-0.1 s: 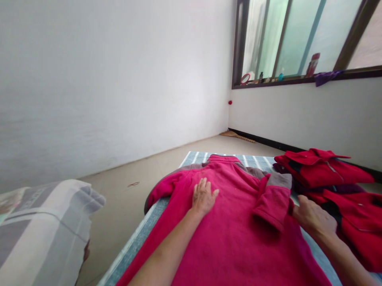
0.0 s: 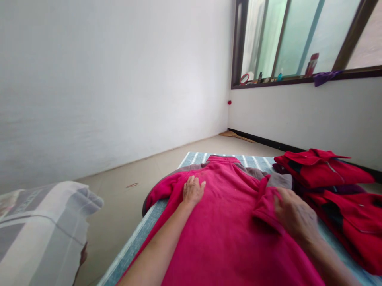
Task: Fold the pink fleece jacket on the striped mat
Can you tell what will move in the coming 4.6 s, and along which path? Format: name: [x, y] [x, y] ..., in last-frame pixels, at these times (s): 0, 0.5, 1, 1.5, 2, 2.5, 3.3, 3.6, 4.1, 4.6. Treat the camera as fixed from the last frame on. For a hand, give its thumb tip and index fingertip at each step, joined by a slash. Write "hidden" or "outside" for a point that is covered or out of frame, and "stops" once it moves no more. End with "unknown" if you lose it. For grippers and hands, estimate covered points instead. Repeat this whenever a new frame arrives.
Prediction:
pink fleece jacket with grey panels: [224, 221] [218, 217] [224, 205] stops
left hand: [203, 183]/[198, 179] [197, 185]/[192, 179] [201, 177]/[196, 173] [231, 186]/[232, 185] [233, 188]/[234, 189] [226, 178]/[229, 182] [148, 177]/[146, 180] [179, 177]/[180, 179] [181, 185]/[181, 186] [214, 180]/[214, 177]
right hand: [274, 198]/[271, 196] [239, 206]/[244, 197] [244, 202]/[246, 197] [252, 200]/[247, 197] [251, 200]/[246, 199] stops

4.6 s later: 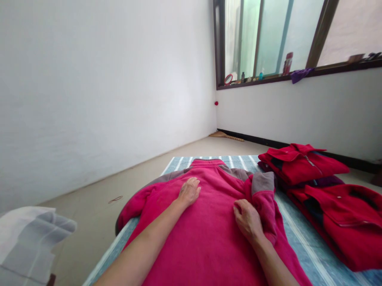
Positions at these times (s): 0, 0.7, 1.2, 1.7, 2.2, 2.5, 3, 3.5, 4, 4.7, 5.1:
pink fleece jacket with grey panels: [204, 223] [204, 223] [204, 223] [204, 223] [200, 210] [202, 210] [203, 212] [206, 213] [204, 216] [201, 241] [201, 241]
left hand: [199, 188]/[199, 184] [195, 177]/[187, 172] [212, 181]/[211, 180] [216, 184]/[215, 181] [217, 186]/[216, 180] [219, 186]/[218, 179] [219, 186]/[213, 177] [205, 177]/[198, 171] [189, 181]/[181, 176] [220, 254]/[210, 226] outside/[246, 253]
right hand: [236, 207]/[232, 207] [236, 206]/[232, 208] [236, 206]/[232, 208] [234, 172]/[232, 174] [237, 166]/[240, 166] [239, 168]/[241, 167] [222, 179]/[222, 174] [217, 184]/[221, 176] [220, 188]/[226, 179] [274, 252]/[267, 226] [275, 254]/[270, 231]

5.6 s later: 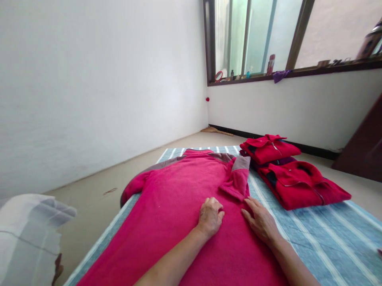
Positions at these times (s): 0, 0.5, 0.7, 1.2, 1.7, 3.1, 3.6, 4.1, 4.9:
left hand: [222, 212]/[223, 213] [221, 212]/[225, 216] [214, 197]/[216, 202] [178, 181]/[178, 187] [116, 197]/[119, 197] [216, 173]/[217, 173] [187, 163]/[188, 166] unknown
right hand: [244, 210]/[242, 201] [244, 210]/[242, 204] [244, 211]/[241, 205] [244, 211]/[242, 205] [243, 211]/[242, 205] [243, 211]/[241, 204] [243, 211]/[241, 204] [243, 210]/[240, 204] [249, 197]/[245, 198]

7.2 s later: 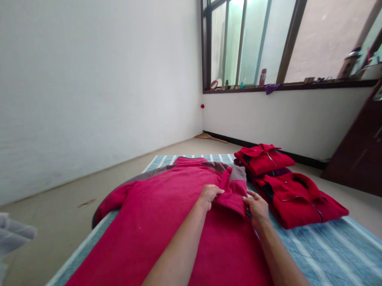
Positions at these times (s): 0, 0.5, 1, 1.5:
right hand: [242, 197]/[245, 192] [243, 202]/[244, 194] [227, 193]/[222, 191] [226, 193]/[224, 192]

